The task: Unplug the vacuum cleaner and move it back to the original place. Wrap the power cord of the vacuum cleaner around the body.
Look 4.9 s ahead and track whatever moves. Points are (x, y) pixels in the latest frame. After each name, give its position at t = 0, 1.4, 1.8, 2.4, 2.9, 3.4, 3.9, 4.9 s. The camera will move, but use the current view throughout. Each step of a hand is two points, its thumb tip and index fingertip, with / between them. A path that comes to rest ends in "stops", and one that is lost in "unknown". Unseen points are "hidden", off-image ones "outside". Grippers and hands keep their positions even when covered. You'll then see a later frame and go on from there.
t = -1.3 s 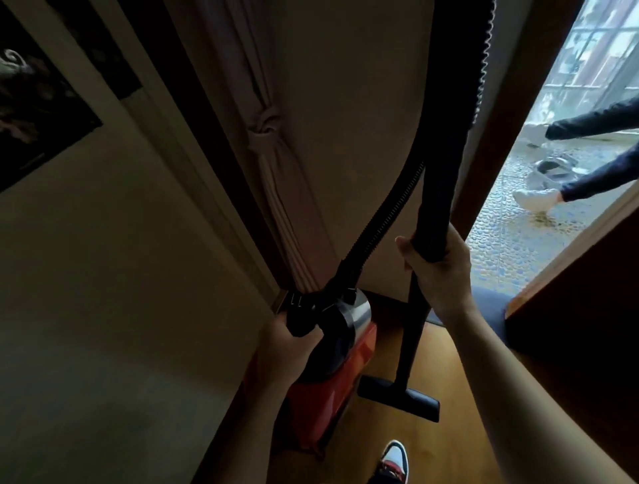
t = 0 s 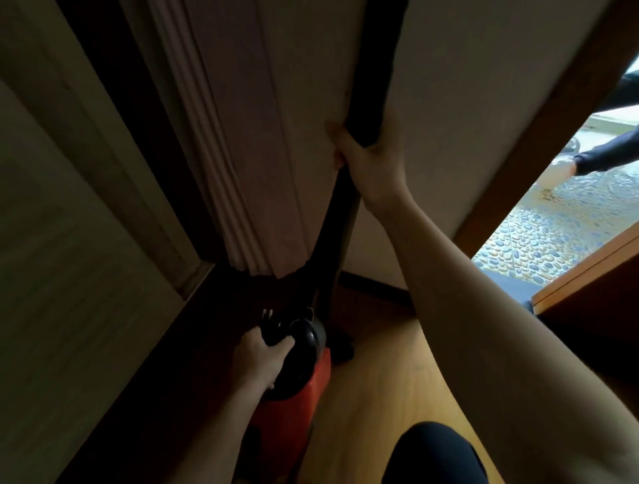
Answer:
red and black vacuum cleaner: (295, 389) (305, 387) (306, 386) (308, 383) (303, 383) (290, 383) stops
black power cord with plug: (270, 324) (292, 333) (290, 335) (294, 441) (292, 460) outside outside outside
left hand: (290, 338)/(278, 339) (304, 348)/(298, 346) (306, 340)/(290, 339) (308, 337)/(296, 331) (294, 331)/(285, 336) (250, 388)/(246, 395) (235, 477)/(245, 462) (244, 444)/(264, 403)
right hand: (332, 129)/(348, 115) (331, 236)/(337, 248) (324, 255)/(330, 264) (325, 252)/(332, 266) (321, 264)/(329, 259) (319, 346)/(338, 319) (285, 450)/(299, 411) (272, 454)/(268, 462)

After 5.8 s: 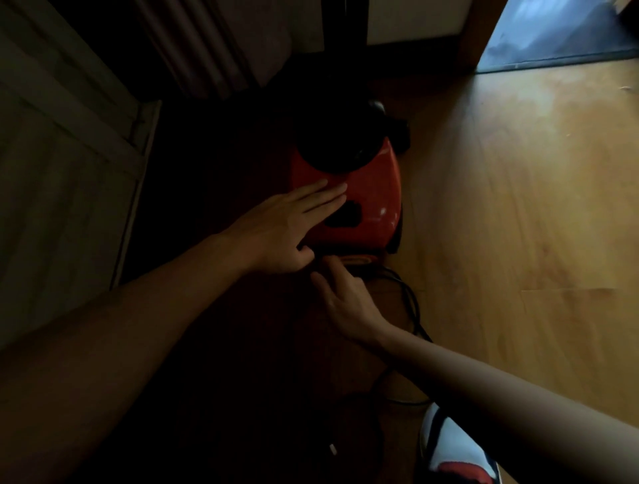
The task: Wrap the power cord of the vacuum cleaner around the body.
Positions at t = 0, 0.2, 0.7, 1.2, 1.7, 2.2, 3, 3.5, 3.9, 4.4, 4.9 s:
black power cord with plug: (411, 314) (411, 316) (424, 334) (419, 347) (382, 390) (389, 379) (380, 357) (340, 346) (363, 352) (418, 330) (391, 333)
left hand: (310, 249)/(343, 190) (318, 252)/(344, 192) (323, 253)/(342, 194) (324, 259)/(344, 194) (322, 242)/(347, 193) (308, 240)/(341, 192) (311, 250)/(345, 194) stops
right hand: (314, 273)/(308, 269) (301, 269)/(300, 292) (388, 269)/(393, 281) (397, 268)/(387, 271) (342, 272)/(319, 261) (318, 271)/(316, 280) (381, 249)/(361, 263) (299, 259)/(287, 277) (335, 283)/(331, 276) (395, 251)/(390, 269) (372, 239)/(362, 261)

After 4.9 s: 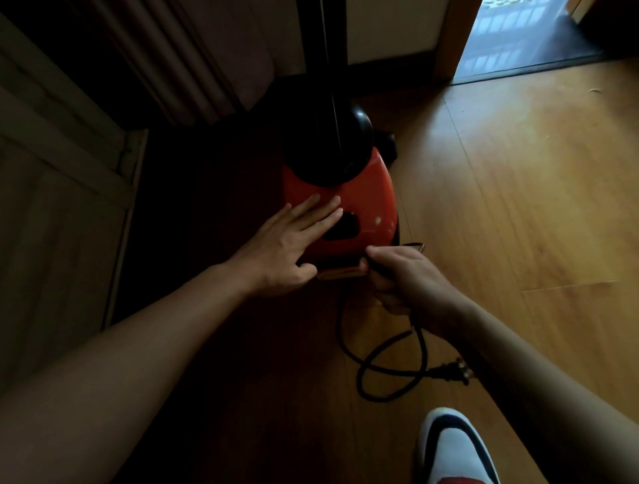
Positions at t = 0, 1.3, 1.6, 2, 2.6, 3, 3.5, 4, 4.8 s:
black power cord with plug: (399, 344) (400, 333) (400, 312) (387, 307) (360, 336) (328, 355) (310, 354) (427, 317) (348, 310)
right hand: (370, 249)/(362, 272) (381, 280)/(381, 289) (395, 257)/(404, 268) (387, 255)/(360, 270) (340, 279)/(316, 291) (303, 267)/(296, 300) (315, 287)/(318, 292) (390, 258)/(398, 276) (328, 279)/(310, 282)

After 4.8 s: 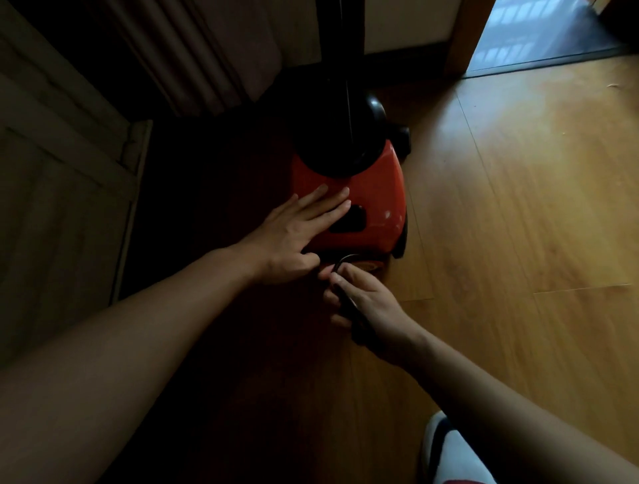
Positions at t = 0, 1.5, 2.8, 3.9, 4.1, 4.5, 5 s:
black power cord with plug: (354, 309) (408, 303) (372, 291) (445, 255) (466, 247) (475, 259) (469, 273)
left hand: (316, 255)/(348, 198) (317, 259)/(347, 197) (335, 256)/(346, 195) (411, 287)/(423, 234) (444, 267)/(445, 251) (491, 263)/(475, 274) (468, 282)/(474, 277)
right hand: (335, 277)/(316, 280) (394, 290)/(381, 286) (401, 283)/(401, 267) (494, 268)/(496, 261) (563, 263)/(565, 250) (486, 273)/(478, 256) (485, 275)/(481, 270)

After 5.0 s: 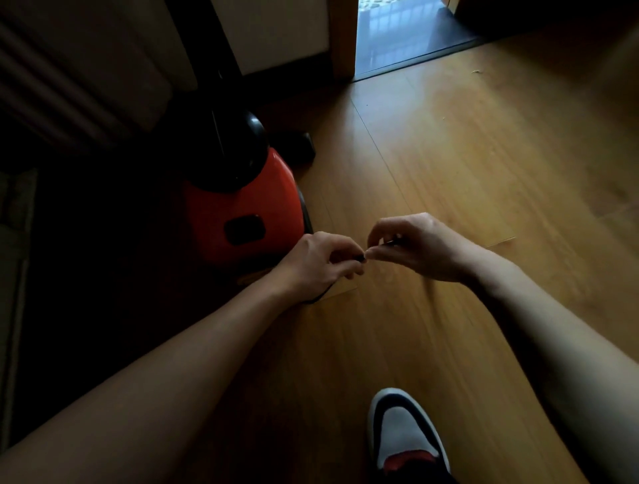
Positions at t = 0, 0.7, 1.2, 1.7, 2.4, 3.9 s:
black power cord with plug: (360, 257) (330, 279) (367, 288) (311, 315) (234, 292) (316, 253)
left hand: (361, 266)/(367, 260) (261, 247)/(262, 209) (250, 265)/(250, 207) (218, 256)/(250, 200) (225, 262)/(248, 200) (235, 258)/(245, 198)
right hand: (370, 256)/(370, 252) (342, 275)/(336, 278) (328, 251)/(323, 265) (295, 239)/(280, 252) (222, 290)/(213, 304) (321, 258)/(319, 251)

